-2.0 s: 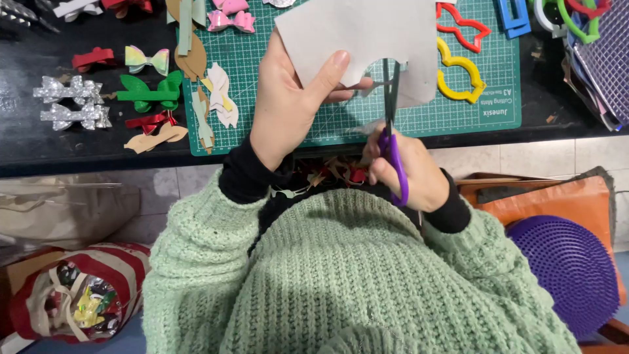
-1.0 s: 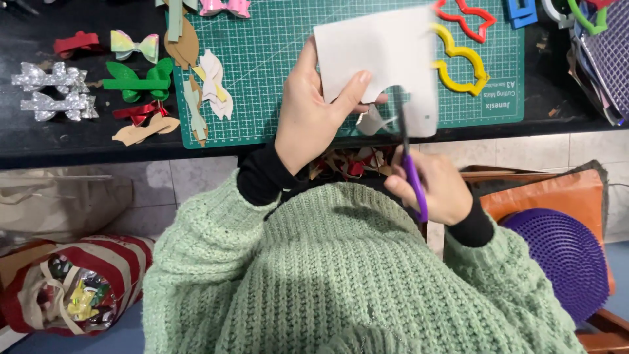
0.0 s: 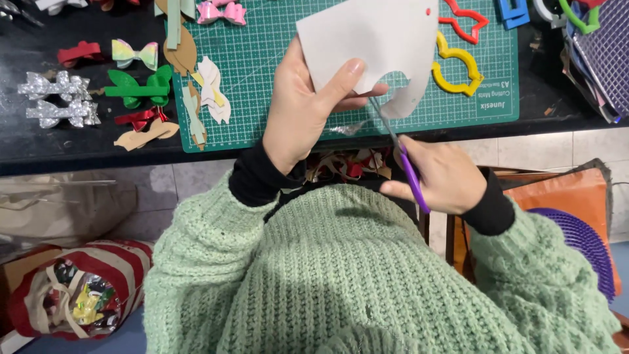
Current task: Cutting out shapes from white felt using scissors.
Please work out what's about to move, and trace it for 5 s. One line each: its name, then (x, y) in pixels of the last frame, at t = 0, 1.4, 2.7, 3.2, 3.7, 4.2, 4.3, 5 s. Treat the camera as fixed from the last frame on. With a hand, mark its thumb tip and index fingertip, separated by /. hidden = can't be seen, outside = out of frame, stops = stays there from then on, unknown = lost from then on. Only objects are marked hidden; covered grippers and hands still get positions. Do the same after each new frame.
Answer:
purple-handled scissors: (399, 146) (524, 111) outside outside outside (453, 107) (458, 111) (464, 120)
white felt piece with curved notch: (370, 44) (407, 124) hidden hidden hidden hidden hidden hidden
white felt sheet with traced outlines: hidden outside outside (388, 37) (371, 90) (355, 140) (356, 136) (352, 119)
left hand: (354, 63)/(348, 33) (360, 164)/(353, 133) outside unknown
right hand: (382, 190)/(405, 158) (460, 122)/(488, 124) outside (486, 27)/outside (494, 36)/(526, 24) (415, 149)/(435, 130) (411, 155)/(437, 132) (413, 148)/(443, 139)

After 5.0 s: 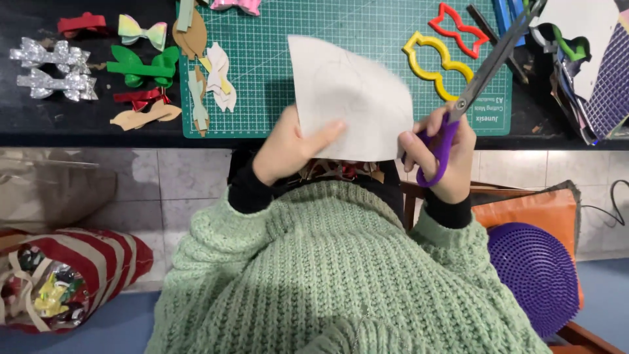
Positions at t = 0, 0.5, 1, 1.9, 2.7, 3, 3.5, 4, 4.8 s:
purple-handled scissors: (457, 110) (442, 102) (379, 177) (379, 166) (381, 166) (385, 164) stops
white felt sheet with traced outlines: (349, 100) (348, 89) (328, 74) (333, 77) (334, 78) (328, 86) (328, 87) (325, 88) (331, 89)
left hand: (342, 130)/(347, 109) (373, 143)/(369, 120) (366, 128)/(356, 110) (368, 132)/(365, 123) (367, 129)/(359, 112) (373, 136)/(370, 120) (372, 140)/(373, 153) (374, 137)/(372, 112) (376, 147)/(370, 116)
right hand: (406, 136)/(436, 129) (391, 135)/(420, 122) (364, 219)/(368, 192) (357, 206)/(368, 185) (359, 206)/(370, 189) (368, 204)/(370, 188) (369, 205)/(352, 177) (371, 206)/(368, 192) (377, 208)/(372, 193)

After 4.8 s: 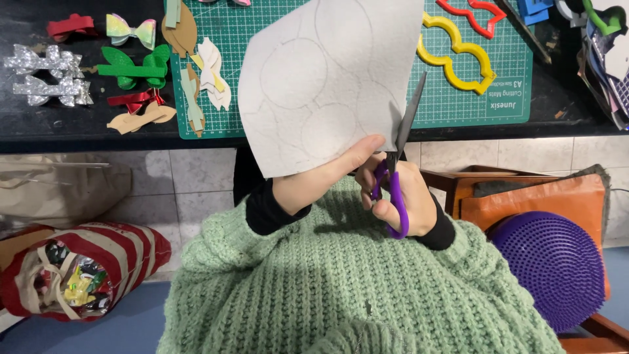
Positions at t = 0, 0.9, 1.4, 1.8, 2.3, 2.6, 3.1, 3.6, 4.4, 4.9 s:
white felt sheet with traced outlines: (328, 85) (332, 77) (339, 78) (338, 78) (348, 78) (349, 79) (357, 84) (355, 84) (360, 87) (360, 86)
left hand: (378, 145)/(371, 112) (369, 139)/(363, 104) (369, 145)/(368, 111) (366, 147)/(358, 100) (366, 149)/(360, 104) (364, 150)/(356, 101) (364, 159)/(354, 102) (361, 161)/(352, 97) (360, 166)/(353, 100) (359, 167)/(353, 100)
right hand: (379, 209)/(375, 191) (380, 213)/(385, 198) (382, 211)/(387, 196) (380, 216)/(390, 200) (384, 215)/(387, 195) (383, 213)/(391, 196) (390, 217)/(392, 194) (388, 218)/(398, 197) (392, 217)/(402, 194) (389, 216)/(403, 196)

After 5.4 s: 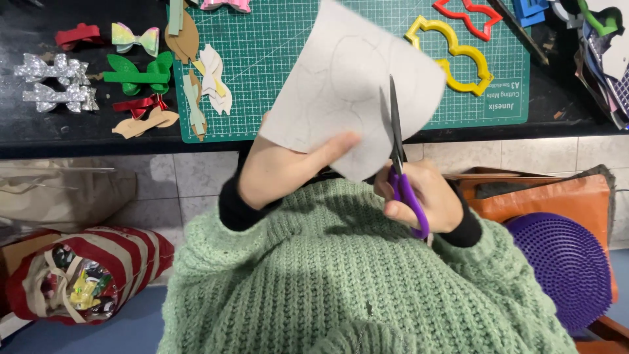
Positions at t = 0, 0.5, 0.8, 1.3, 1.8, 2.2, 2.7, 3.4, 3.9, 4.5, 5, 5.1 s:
purple-handled scissors: (398, 162) (396, 153) (397, 153) (399, 150) (403, 146) (410, 139) stops
white felt sheet with traced outlines: (352, 93) (353, 96) (353, 101) (354, 103) (360, 100) (371, 106) (374, 123) (373, 124) (368, 126) (361, 130) (356, 130) (356, 130)
left hand: (358, 154)/(353, 114) (359, 150)/(359, 131) (361, 151)/(362, 132) (365, 150)/(366, 128) (340, 181)/(349, 134) (362, 125)/(360, 99) (366, 144)/(360, 123) (364, 146)/(359, 126) (360, 150)/(355, 123) (356, 153)/(352, 128) (350, 149)/(348, 125) (350, 149)/(349, 127)
right hand: (384, 212)/(392, 196) (379, 206)/(364, 192) (379, 204)/(366, 193) (377, 199)/(372, 195) (377, 191)/(367, 182) (374, 186)/(368, 160) (370, 186)/(366, 155) (370, 187)/(371, 154) (380, 185)/(372, 159) (381, 199)/(370, 157) (379, 200)/(376, 164) (382, 199)/(377, 163)

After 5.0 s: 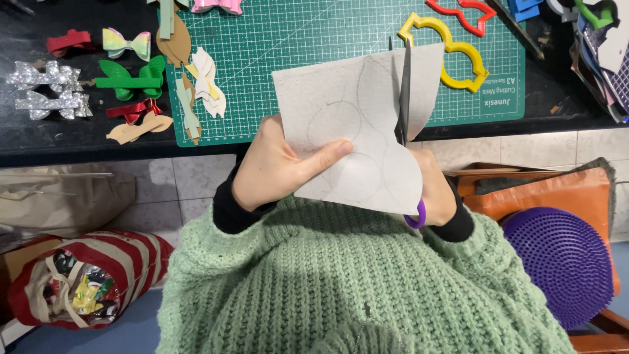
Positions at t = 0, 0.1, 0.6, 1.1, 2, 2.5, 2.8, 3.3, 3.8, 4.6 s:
purple-handled scissors: (404, 140) (404, 140) (402, 141) (400, 140) (400, 137) (402, 141) (401, 136) (405, 140) (406, 137) (402, 127)
white felt sheet with traced outlines: (350, 130) (350, 130) (347, 133) (345, 139) (338, 135) (334, 137) (332, 138) (329, 138) (332, 138) (341, 135)
left hand: (344, 149)/(342, 125) (344, 149)/(342, 126) (341, 152)/(339, 127) (339, 158)/(339, 132) (331, 157)/(335, 131) (326, 158)/(333, 125) (325, 161)/(337, 120) (319, 160)/(337, 118) (321, 162)/(339, 128) (332, 159)/(344, 114)
right hand: (376, 199)/(372, 163) (378, 198)/(372, 162) (383, 189)/(384, 167) (381, 184)/(378, 161) (388, 184)/(395, 171) (387, 184)/(393, 172) (386, 185)/(397, 168) (392, 184)/(405, 173) (395, 183)/(400, 168) (379, 171)/(376, 151)

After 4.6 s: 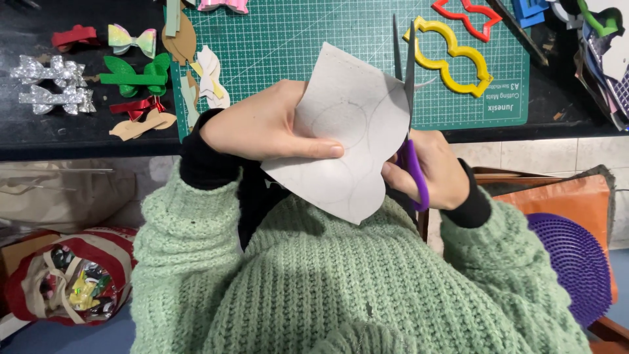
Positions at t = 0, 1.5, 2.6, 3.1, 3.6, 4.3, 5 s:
purple-handled scissors: (407, 126) (449, 107) (381, 171) (383, 163) (385, 164) (381, 161) (383, 157)
white felt sheet with traced outlines: (346, 133) (337, 143) (312, 95) (318, 100) (319, 100) (376, 79) (377, 68)
left hand: (337, 156)/(349, 112) (276, 133)/(326, 109) (347, 132)/(349, 105) (354, 140)/(359, 118) (355, 141)/(359, 119) (358, 116)/(343, 75) (361, 119)/(350, 53)
right hand: (383, 170)/(379, 150) (380, 145)/(418, 144) (370, 223)/(371, 200) (367, 215)/(372, 188) (365, 210)/(375, 189) (358, 206)/(372, 185) (365, 207)/(380, 181)

